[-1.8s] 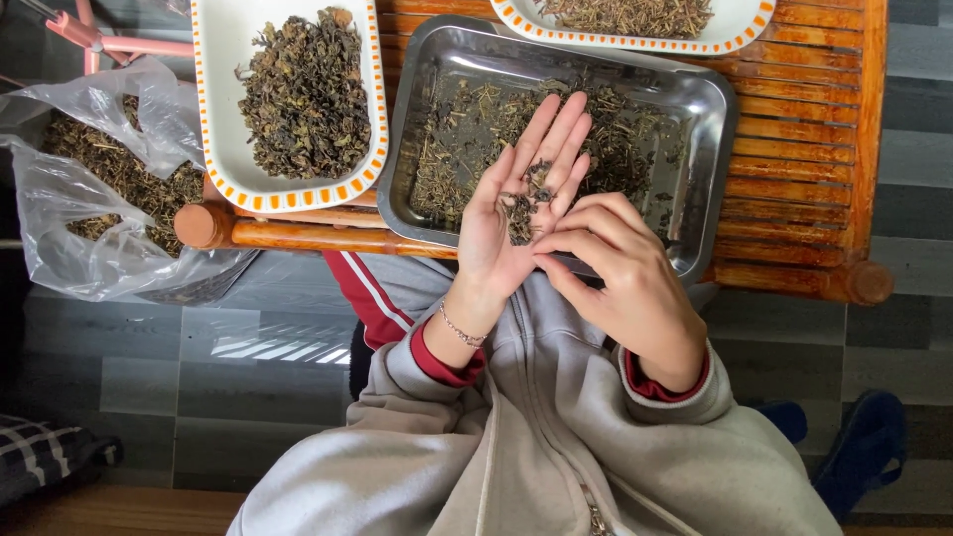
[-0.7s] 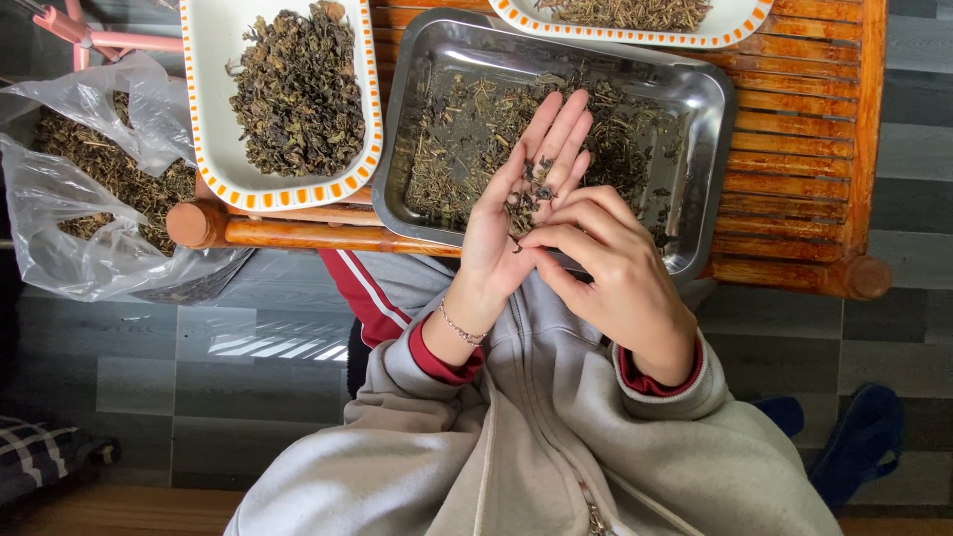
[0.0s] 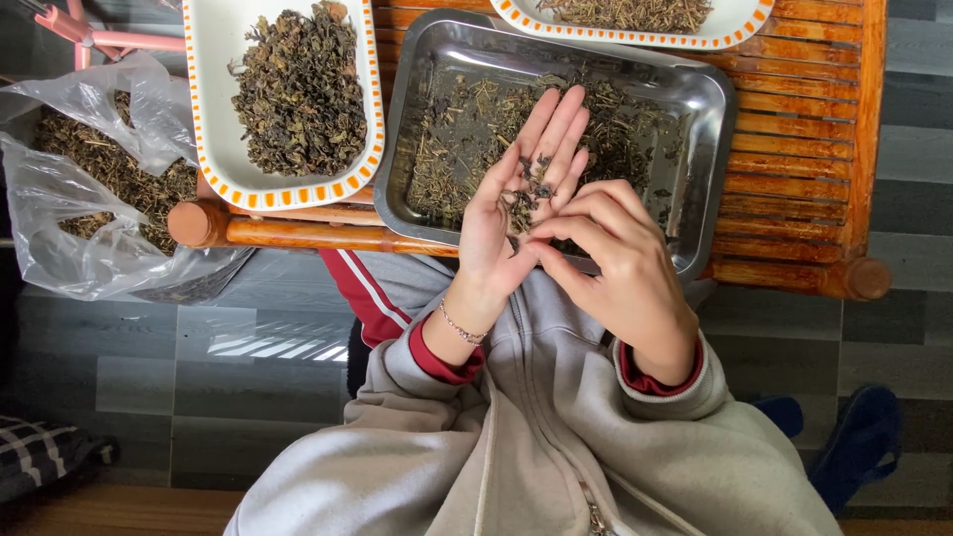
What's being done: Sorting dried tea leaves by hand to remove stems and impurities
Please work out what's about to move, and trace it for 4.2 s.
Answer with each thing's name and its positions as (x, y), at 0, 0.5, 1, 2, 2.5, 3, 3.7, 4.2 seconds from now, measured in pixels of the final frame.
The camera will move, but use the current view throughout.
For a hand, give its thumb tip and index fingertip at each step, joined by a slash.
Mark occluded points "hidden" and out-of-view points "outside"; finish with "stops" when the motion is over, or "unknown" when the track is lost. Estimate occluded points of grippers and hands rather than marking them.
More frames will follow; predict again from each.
handful of dried tea leaves: (524, 201) (527, 201) (527, 200) (544, 230) (534, 206) (528, 205) (533, 213) (533, 215)
left hand: (517, 145)/(555, 96) (519, 147)/(552, 95) (521, 148)/(554, 98) (571, 183)/(595, 143) (536, 154)/(583, 110) (519, 151)/(568, 98) (521, 150)/(580, 115) (523, 149)/(585, 115)
right hand: (527, 240)/(535, 232) (530, 238)/(539, 231) (541, 235)/(548, 235) (596, 187)/(606, 197) unknown

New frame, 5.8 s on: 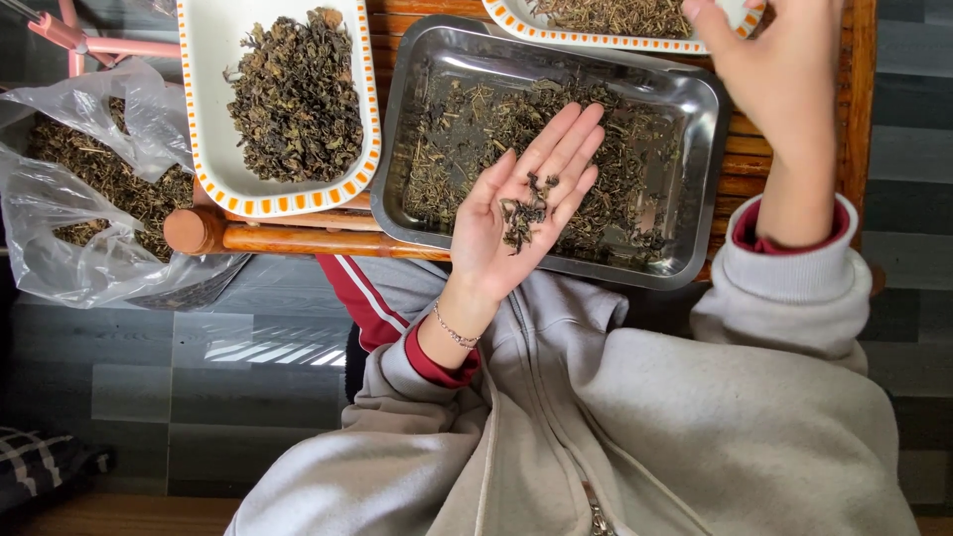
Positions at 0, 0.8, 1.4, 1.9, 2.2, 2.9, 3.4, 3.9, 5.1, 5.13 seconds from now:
handful of dried tea leaves: (524, 213) (526, 215) (527, 218) (528, 217) (528, 218) (527, 217) (527, 217) (531, 220) (537, 228) (537, 228)
left hand: (514, 153)/(574, 111) (515, 154)/(574, 116) (518, 156)/(575, 118) (519, 156)/(576, 121) (517, 156)/(575, 119) (517, 155)/(574, 116) (520, 156)/(573, 118) (539, 163)/(583, 120) (556, 173)/(594, 127) (555, 173)/(593, 127)
right hand: (681, 9)/(690, 23) (552, 188)/(560, 180) (543, 201)/(551, 189) (547, 178)/(569, 173) (548, 195)/(564, 191) (543, 191)/(556, 189) (547, 187)/(563, 197) (553, 183)/(568, 192) (558, 179)/(571, 180) (559, 179)/(571, 179)

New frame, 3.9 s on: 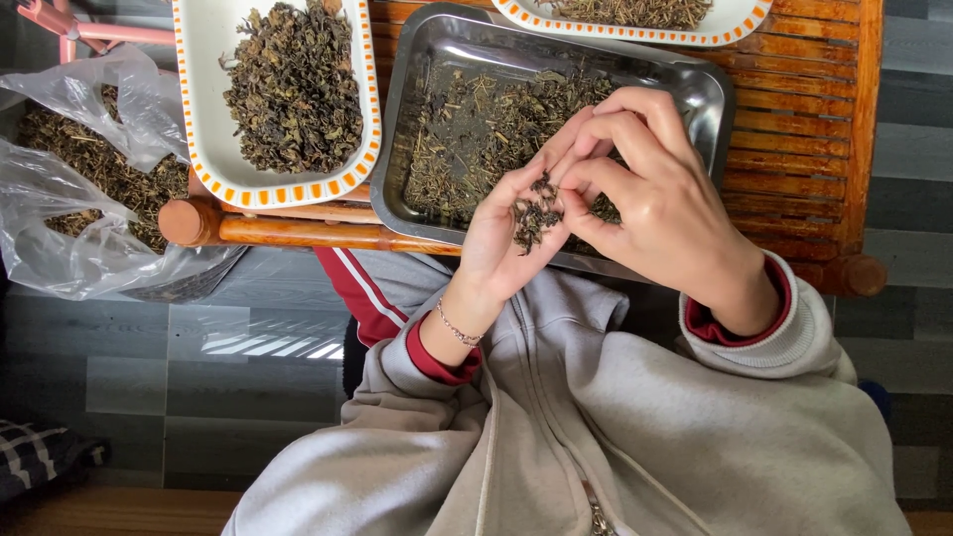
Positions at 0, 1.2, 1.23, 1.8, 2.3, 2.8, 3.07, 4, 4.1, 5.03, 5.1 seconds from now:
left hand: (545, 158)/(589, 114) (561, 168)/(600, 121) (560, 167)/(599, 121) (529, 149)/(590, 110) (520, 148)/(579, 106) (519, 146)/(586, 134) (518, 148)/(586, 138) (522, 147)/(585, 138) (524, 147)/(588, 136) (526, 147)/(597, 133) (525, 148)/(594, 143)

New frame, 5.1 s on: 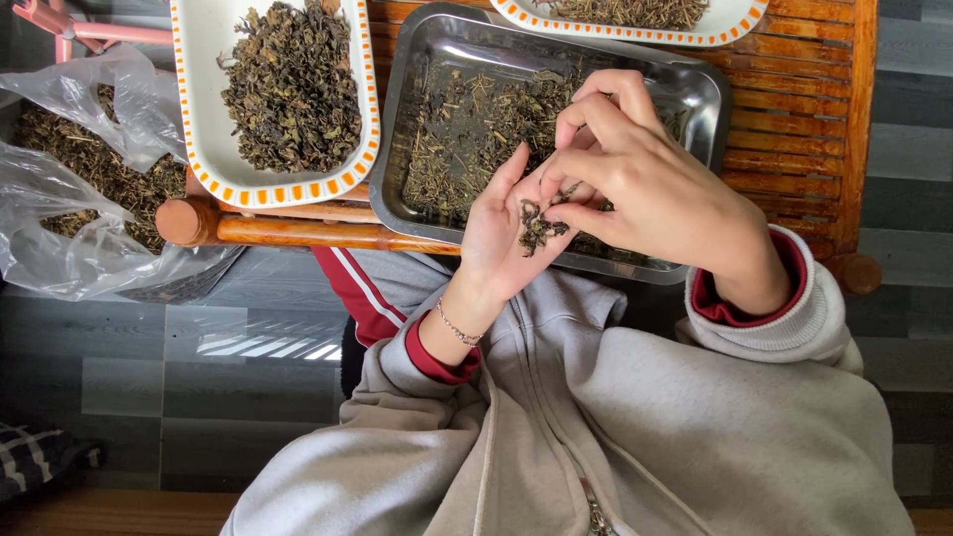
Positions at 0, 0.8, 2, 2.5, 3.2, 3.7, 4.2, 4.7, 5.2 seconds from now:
handful of dried tea leaves: (539, 226) (537, 225) (531, 213) (525, 210) (525, 218) (521, 223) (521, 224) (519, 225) (528, 221)
left hand: (523, 148)/(591, 143) (533, 153)/(589, 138) (532, 150)/(588, 116) (510, 142)/(571, 105) (512, 146)/(577, 119) (511, 149)/(576, 134) (514, 150)/(575, 136) (515, 150)/(564, 157) (519, 149)/(577, 127)

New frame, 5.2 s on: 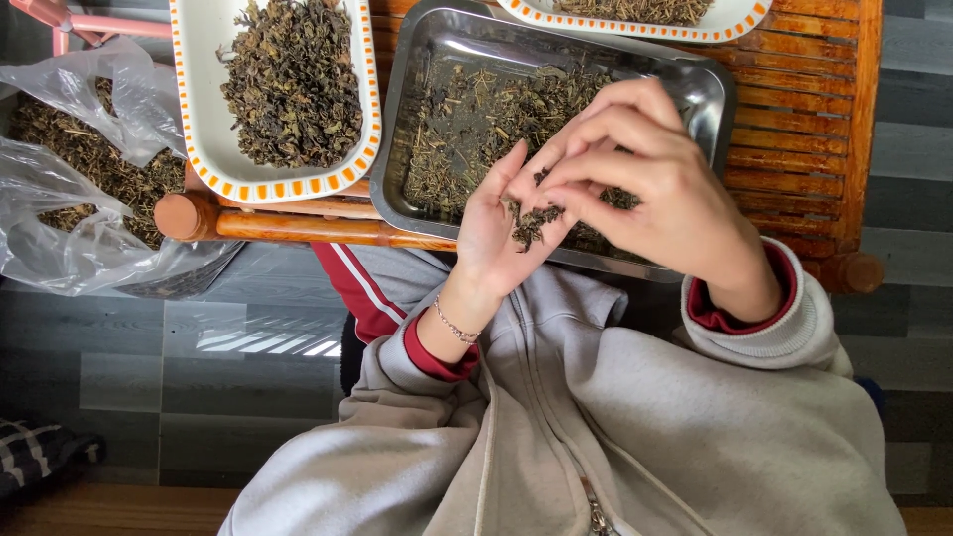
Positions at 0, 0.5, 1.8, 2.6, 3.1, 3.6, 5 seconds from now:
left hand: (523, 146)/(582, 124) (523, 143)/(586, 118) (499, 136)/(563, 97) (518, 137)/(587, 107) (521, 142)/(589, 115) (531, 150)/(589, 125) (507, 136)/(591, 118)
right hand: (542, 194)/(555, 175) (592, 129)/(604, 122) (537, 248)/(541, 223) (526, 222)/(525, 213) (535, 207)/(548, 195) (541, 183)/(554, 178) (571, 187)/(591, 187)

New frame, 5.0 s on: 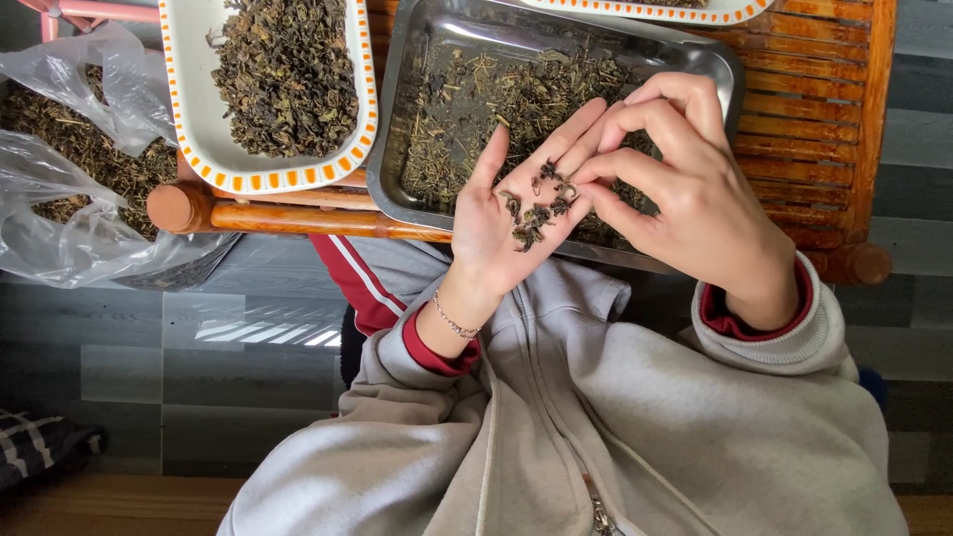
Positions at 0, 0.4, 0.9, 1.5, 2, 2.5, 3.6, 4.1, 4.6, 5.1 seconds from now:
right hand: (574, 179)/(595, 178) (571, 182)/(592, 172) (583, 168)/(599, 157) (562, 181)/(580, 173) (555, 173)/(576, 173) (561, 185)/(581, 185) (609, 112)/(620, 114) unknown

